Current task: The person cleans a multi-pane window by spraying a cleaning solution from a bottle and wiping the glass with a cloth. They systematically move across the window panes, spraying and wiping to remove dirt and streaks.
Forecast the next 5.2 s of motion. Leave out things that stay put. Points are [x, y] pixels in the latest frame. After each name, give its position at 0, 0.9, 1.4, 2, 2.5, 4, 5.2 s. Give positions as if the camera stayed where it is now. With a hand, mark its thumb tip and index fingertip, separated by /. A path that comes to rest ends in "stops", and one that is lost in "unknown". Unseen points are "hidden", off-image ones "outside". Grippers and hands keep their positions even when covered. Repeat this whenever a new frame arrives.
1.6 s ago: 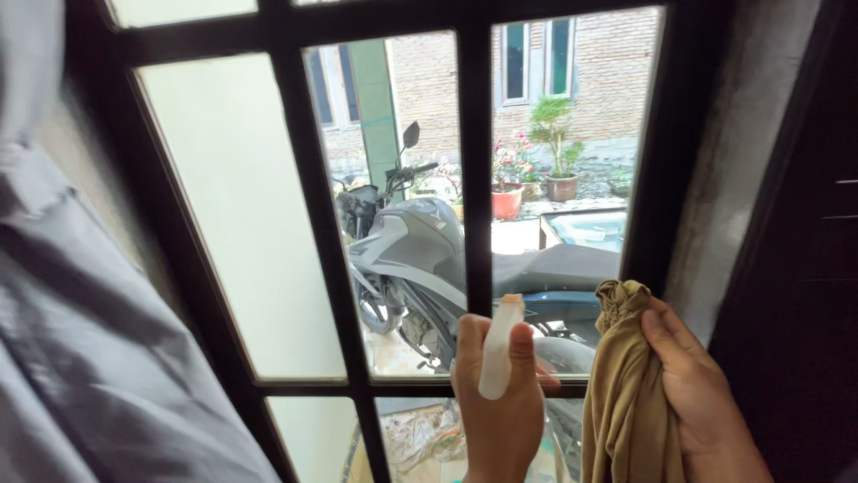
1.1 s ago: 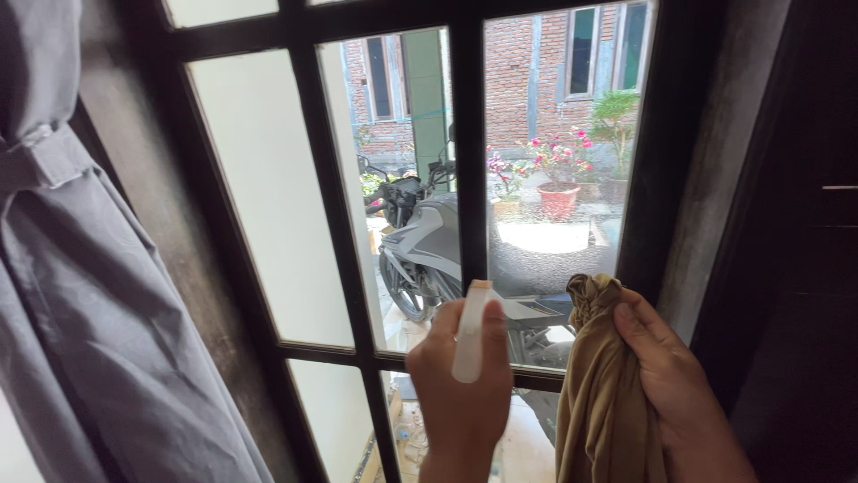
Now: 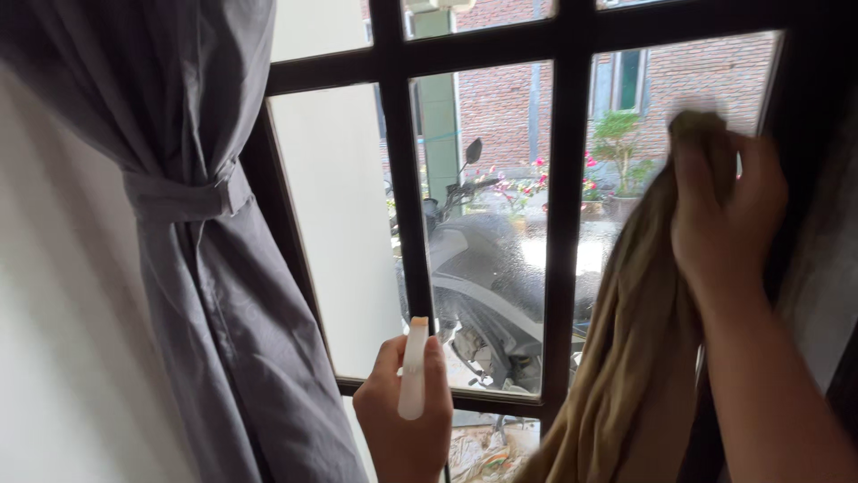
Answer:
clear spray bottle with white trigger head: [414, 386] [543, 317] [525, 331] [521, 340] [530, 356] [533, 352] [529, 360]
olive-brown cloth: [643, 322] [601, 396] [667, 292] [659, 306] [671, 333] [625, 413] [672, 322]
left hand: [431, 343]/[422, 341] [574, 258]/[563, 269] [547, 260]/[545, 264] [542, 270]/[535, 278] [559, 285]/[556, 294] [558, 281]/[557, 290] [549, 283]/[550, 297]
right hand: [673, 156]/[693, 149] [595, 330]/[594, 304] [699, 132]/[725, 95] [740, 136]/[758, 112] [693, 172]/[706, 148] [589, 304]/[581, 274] [679, 134]/[685, 104]

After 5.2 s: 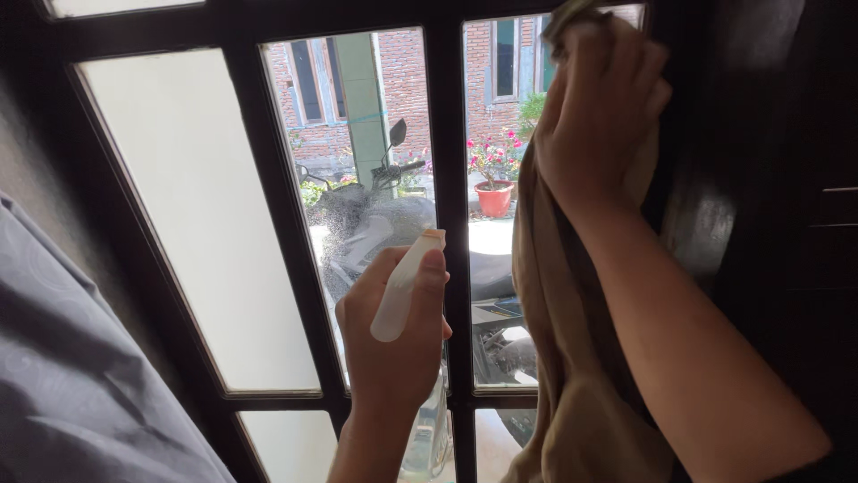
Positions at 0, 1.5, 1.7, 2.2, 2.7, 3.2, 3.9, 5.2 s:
clear spray bottle with white trigger head: [420, 342] [422, 380] [423, 380] [417, 399] [439, 382] [448, 362] [437, 358] [342, 355]
olive-brown cloth: [570, 282] [513, 440] [511, 439] [550, 392] [550, 333] [545, 373] [520, 356] [458, 365]
left hand: [435, 255]/[442, 269] [436, 286]/[452, 305] [438, 291]/[448, 310] [426, 309]/[441, 326] [447, 288]/[463, 305] [458, 261]/[471, 275] [440, 259]/[458, 265] [315, 259]/[348, 251]
right hand: [566, 83]/[569, 48] [528, 354]/[536, 336] [489, 360]/[500, 343] [571, 284]/[592, 274] [562, 179]/[588, 157] [527, 247]/[543, 218] [494, 241]/[479, 209] [394, 304]/[383, 267]

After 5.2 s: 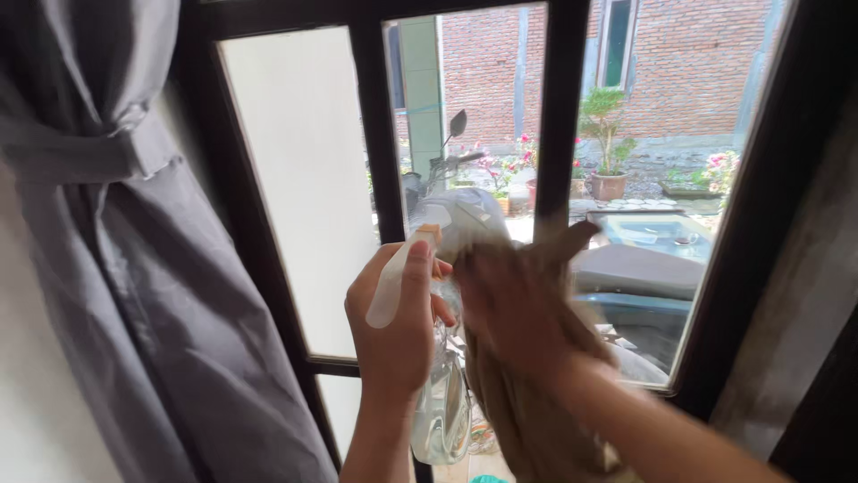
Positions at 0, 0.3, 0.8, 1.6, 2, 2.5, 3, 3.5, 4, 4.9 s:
clear spray bottle with white trigger head: [432, 342] [414, 345] [407, 349] [393, 346] [376, 337] [373, 333] [376, 332] [358, 331] [358, 352] [356, 357]
olive-brown cloth: [530, 369] [507, 314] [500, 371] [487, 334] [457, 330] [508, 259] [474, 260] [484, 360] [488, 319] [463, 348]
left hand: [415, 245]/[440, 241] [400, 248]/[426, 247] [392, 255]/[420, 262] [375, 243]/[404, 244] [350, 238]/[383, 241] [357, 226]/[385, 224] [356, 226]/[390, 230] [338, 223]/[372, 240] [346, 243]/[378, 248] [333, 248]/[371, 266]
right hand: [466, 301]/[459, 263] [495, 223]/[494, 180] [492, 318]/[497, 286] [447, 234]/[437, 213] [445, 287]/[430, 256] [438, 143]/[414, 112] [452, 161]/[432, 145] [460, 320]/[435, 301] [456, 249]/[443, 219] [437, 278]/[424, 253]

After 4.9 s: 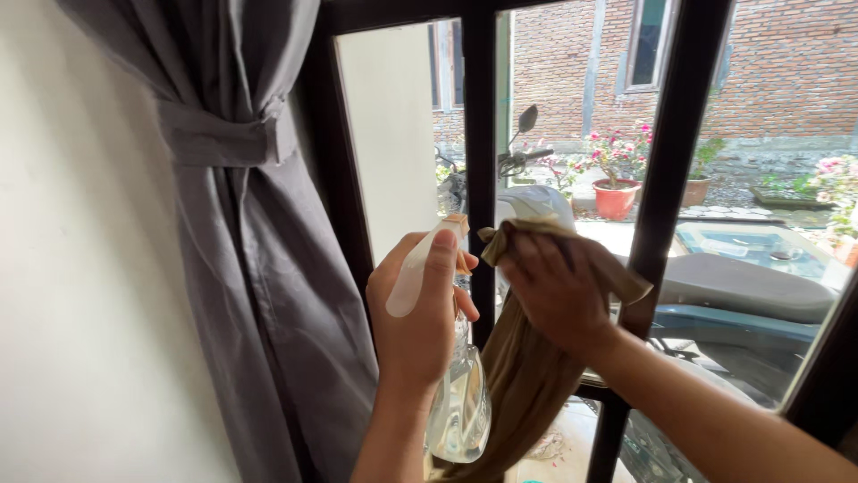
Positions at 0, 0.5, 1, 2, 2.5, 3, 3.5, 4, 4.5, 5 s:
clear spray bottle with white trigger head: [450, 338] [445, 347] [462, 372] [464, 378] [475, 377] [459, 384] [424, 352] [417, 300] [422, 254] [389, 244]
olive-brown cloth: [536, 342] [578, 255] [559, 418] [555, 283] [574, 356] [593, 436] [497, 355] [568, 259] [518, 274] [524, 337]
left hand: [441, 232]/[467, 252] [437, 242]/[463, 256] [451, 267]/[473, 274] [455, 275]/[477, 279] [479, 276]/[496, 279] [457, 286]/[476, 284] [415, 254]/[440, 264] [434, 203]/[451, 208] [462, 190]/[452, 169] [415, 141]/[425, 140]
right hand: [515, 270]/[505, 244] [580, 89]/[580, 65] [552, 346]/[526, 332] [564, 183]/[558, 166] [546, 234]/[538, 217] [550, 345]/[545, 338] [502, 311]/[493, 292] [499, 165]/[484, 129] [531, 181]/[512, 139] [475, 235]/[451, 215]

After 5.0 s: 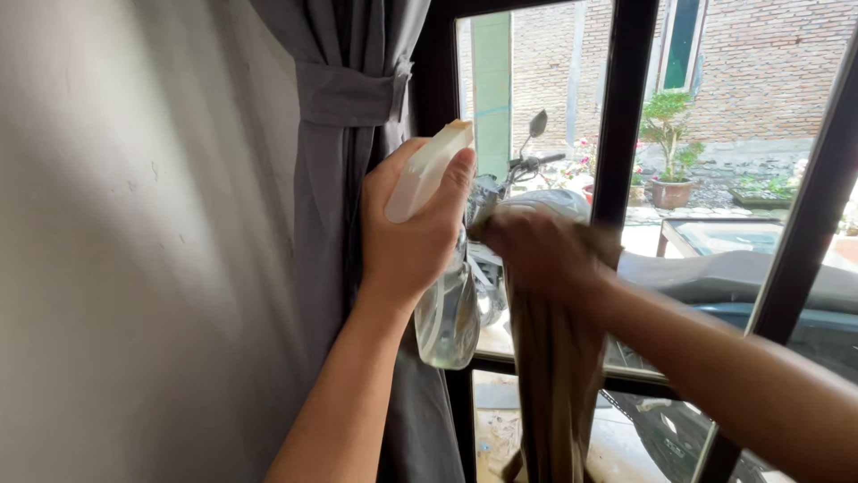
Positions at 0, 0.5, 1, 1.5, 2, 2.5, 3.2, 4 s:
clear spray bottle with white trigger head: [445, 248] [420, 269] [421, 286] [426, 291] [430, 306] [421, 314] [424, 342] [430, 354]
olive-brown cloth: [552, 335] [536, 389] [507, 249] [522, 265] [560, 385] [556, 337] [503, 356] [551, 418]
left hand: [474, 151]/[478, 149] [445, 172]/[450, 165] [423, 172]/[436, 163] [432, 180]/[448, 178] [451, 213]/[464, 211] [443, 222]/[460, 217] [451, 262]/[463, 261] [451, 273]/[465, 268]
right hand: [501, 238]/[478, 220] [489, 320]/[475, 296] [509, 108]/[502, 75] [506, 109]/[496, 72] [533, 302]/[513, 287] [507, 240]/[490, 206] [484, 301]/[477, 278] [506, 327]/[495, 320]

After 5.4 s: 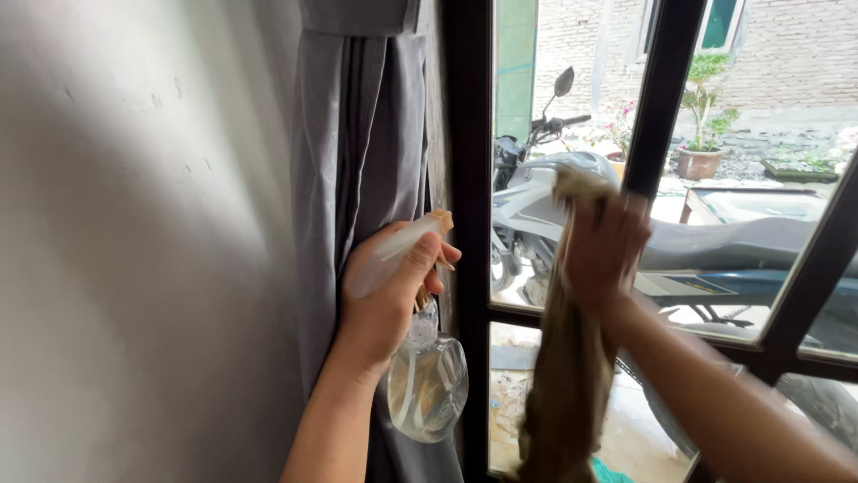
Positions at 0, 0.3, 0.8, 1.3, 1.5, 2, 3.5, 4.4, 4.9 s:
clear spray bottle with white trigger head: [421, 326] [405, 319] [413, 318] [447, 335] [490, 362] [642, 454] [575, 434] [583, 408] [605, 390]
olive-brown cloth: [574, 335] [528, 224] [576, 243] [555, 401] [566, 365] [699, 395] [733, 431] [685, 388] [666, 371]
left hand: [433, 231]/[450, 227] [412, 229]/[428, 222] [412, 219]/[433, 230] [454, 246]/[470, 248] [514, 288]/[523, 274] [689, 391]/[702, 376] [583, 389]/[582, 394] [600, 370]/[597, 372] [625, 343]/[626, 347]
right hand: [582, 208]/[585, 187] [562, 48]/[544, 8] [582, 46]/outside [514, 330]/[492, 311] [583, 283]/[575, 265] [745, 317]/[694, 313] [727, 361]/[734, 329] [673, 295]/[690, 266] [681, 283]/[685, 259]

